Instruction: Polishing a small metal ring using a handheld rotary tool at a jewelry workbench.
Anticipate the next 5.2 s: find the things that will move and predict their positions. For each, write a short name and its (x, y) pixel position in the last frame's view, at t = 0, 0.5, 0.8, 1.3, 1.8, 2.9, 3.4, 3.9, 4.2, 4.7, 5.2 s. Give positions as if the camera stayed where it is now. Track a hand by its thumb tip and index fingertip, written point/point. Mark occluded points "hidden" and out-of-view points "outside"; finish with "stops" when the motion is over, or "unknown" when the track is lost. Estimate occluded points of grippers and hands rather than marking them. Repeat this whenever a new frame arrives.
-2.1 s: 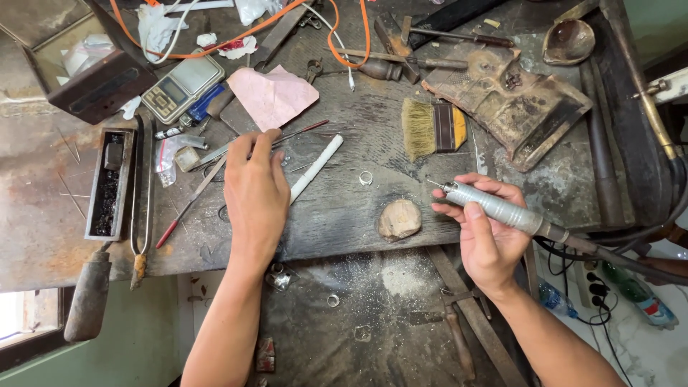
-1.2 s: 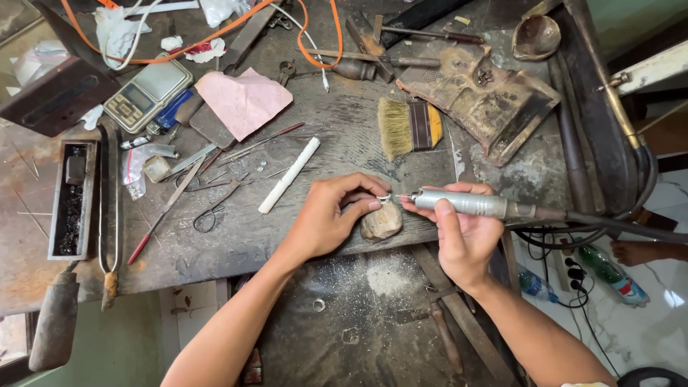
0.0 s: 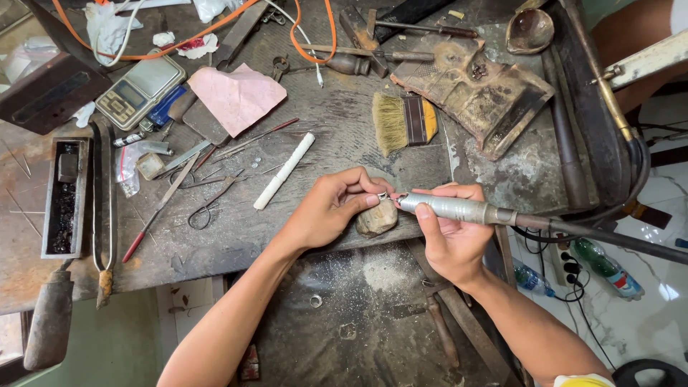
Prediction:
right hand: (422, 205)/(440, 197) (410, 208)/(422, 195) (409, 210)/(416, 193) (409, 210)/(419, 193) (407, 211)/(417, 194) (407, 211)/(415, 196) (406, 212)/(414, 196) (405, 212)/(414, 198) (408, 215)/(415, 198) (414, 212)/(425, 197) (419, 208)/(431, 193)

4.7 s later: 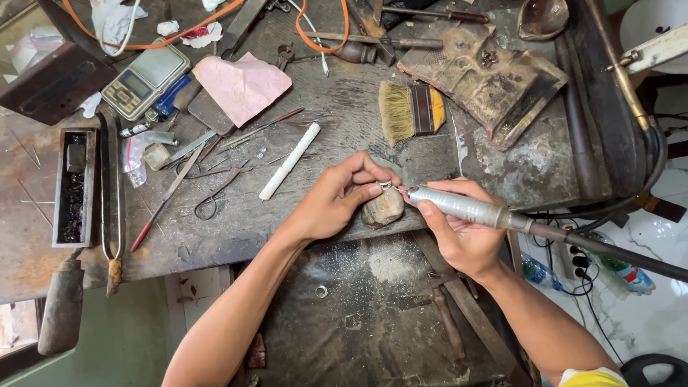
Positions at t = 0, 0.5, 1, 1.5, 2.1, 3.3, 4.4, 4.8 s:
small silver ring: (385, 185) (383, 186) (365, 178) (348, 169) (348, 169) (348, 169) (385, 184) (385, 186)
silver rotary tool handpiece: (460, 207) (467, 205) (455, 212) (453, 218) (468, 223) (474, 200) (457, 194) (454, 195)
left hand: (383, 188)/(388, 180) (380, 192)/(390, 175) (390, 199)/(398, 174) (393, 206)/(394, 206) (322, 165)/(301, 149) (347, 178)/(352, 151) (381, 185)/(392, 174) (382, 187)/(388, 183)
right hand: (422, 203)/(432, 188) (426, 199)/(438, 184) (426, 209)/(431, 192) (421, 218)/(425, 199) (433, 227)/(438, 205) (444, 199)/(450, 182) (430, 192)/(435, 178) (426, 197)/(434, 182)

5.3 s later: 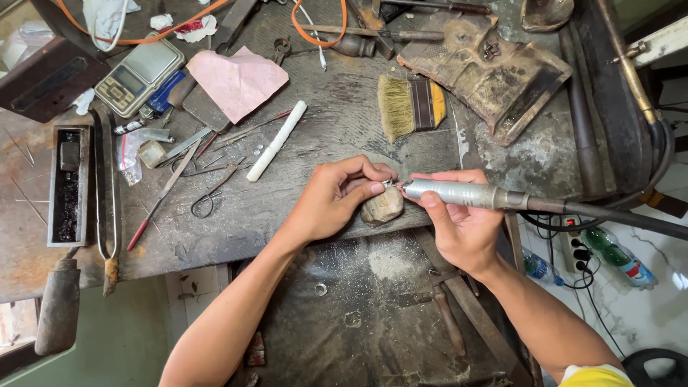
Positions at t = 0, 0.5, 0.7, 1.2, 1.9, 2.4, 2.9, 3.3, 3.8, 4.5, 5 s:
small silver ring: (387, 184) (386, 186) (386, 186) (388, 186) (390, 185) (387, 181) (385, 180) (384, 179) (383, 180) (365, 173) (365, 173)
silver rotary tool handpiece: (454, 193) (452, 193) (453, 194) (453, 193) (453, 198) (470, 202) (463, 202) (454, 204) (456, 206) (468, 198) (456, 210)
white stick: (277, 141) (277, 141) (277, 141) (277, 141) (277, 141) (277, 141) (277, 141) (277, 141) (277, 141) (280, 139) (369, 182)
left hand: (384, 185)/(386, 182) (383, 187)/(385, 186) (384, 188)/(385, 189) (387, 189)/(386, 191) (387, 188)/(388, 190) (381, 183)/(392, 161) (380, 185)/(388, 157) (383, 187)/(390, 158) (382, 186)/(387, 158) (280, 153)/(276, 136) (362, 190)/(367, 170)

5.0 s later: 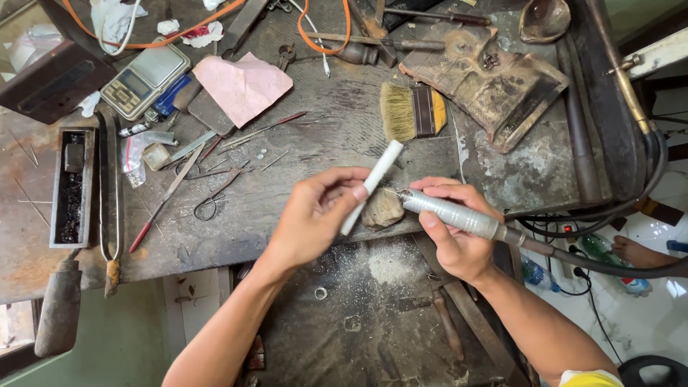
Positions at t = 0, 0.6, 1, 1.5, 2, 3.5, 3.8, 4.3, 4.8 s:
small silver ring: (366, 178) (366, 178) (380, 178) (388, 187) stops
silver rotary tool handpiece: (455, 215) (465, 202) (472, 189) (459, 199) (458, 201) (452, 201) (451, 202) (457, 208) (454, 208)
white stick: (371, 187) (315, 155) (292, 145) stops
left hand: (363, 194)/(368, 175) (312, 167)/(317, 144) (378, 182)/(388, 160) (384, 186)/(393, 179) (383, 189)/(389, 182) (388, 195)/(387, 195) (387, 195)/(386, 195) (385, 192)/(384, 191) (385, 193)/(387, 188)
right hand: (423, 211)/(430, 194) (434, 202)/(440, 183) (456, 189)/(468, 168) (430, 198)/(439, 184) (432, 199)/(444, 187) (418, 204)/(429, 189) (414, 204)/(424, 188) (423, 208)/(433, 190) (419, 206)/(431, 190)

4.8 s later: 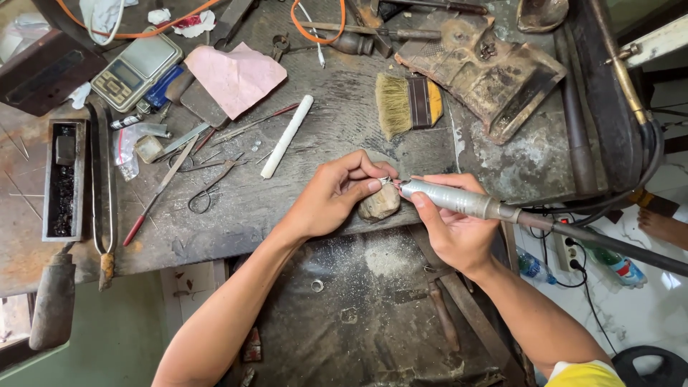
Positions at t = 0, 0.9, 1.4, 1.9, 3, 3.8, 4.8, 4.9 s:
left hand: (381, 184)/(383, 179) (381, 183)/(386, 179) (379, 184)/(384, 179) (383, 186)/(385, 185) (384, 187)/(386, 185) (383, 184)/(383, 183) (356, 173)/(369, 157) (375, 191)/(386, 165)

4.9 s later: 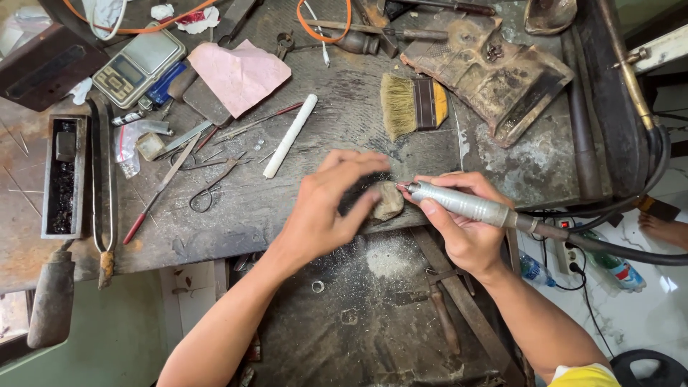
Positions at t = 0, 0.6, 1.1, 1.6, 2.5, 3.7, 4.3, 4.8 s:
small silver ring: hidden (340, 157) (340, 157) (340, 157) (342, 160) (386, 181) stops
silver rotary tool handpiece: (461, 203) (455, 213) (457, 222) (448, 216) (467, 186) (455, 197) (467, 191) (481, 185)
white stick: (290, 137) (290, 137) (293, 128) (362, 178) (293, 138) stops
left hand: (379, 194)/(390, 168) (393, 201)/(395, 199) (312, 154)/(291, 145) (359, 191)/(361, 179) (346, 167)/(347, 155) (379, 185)/(389, 173) stops
right hand: (425, 201)/(435, 184) (418, 214)/(426, 196) (418, 223)/(423, 205) (412, 217)/(417, 202) (444, 188)/(452, 165) (424, 197)/(438, 183) (439, 190)/(456, 170) (456, 185)/(491, 171)

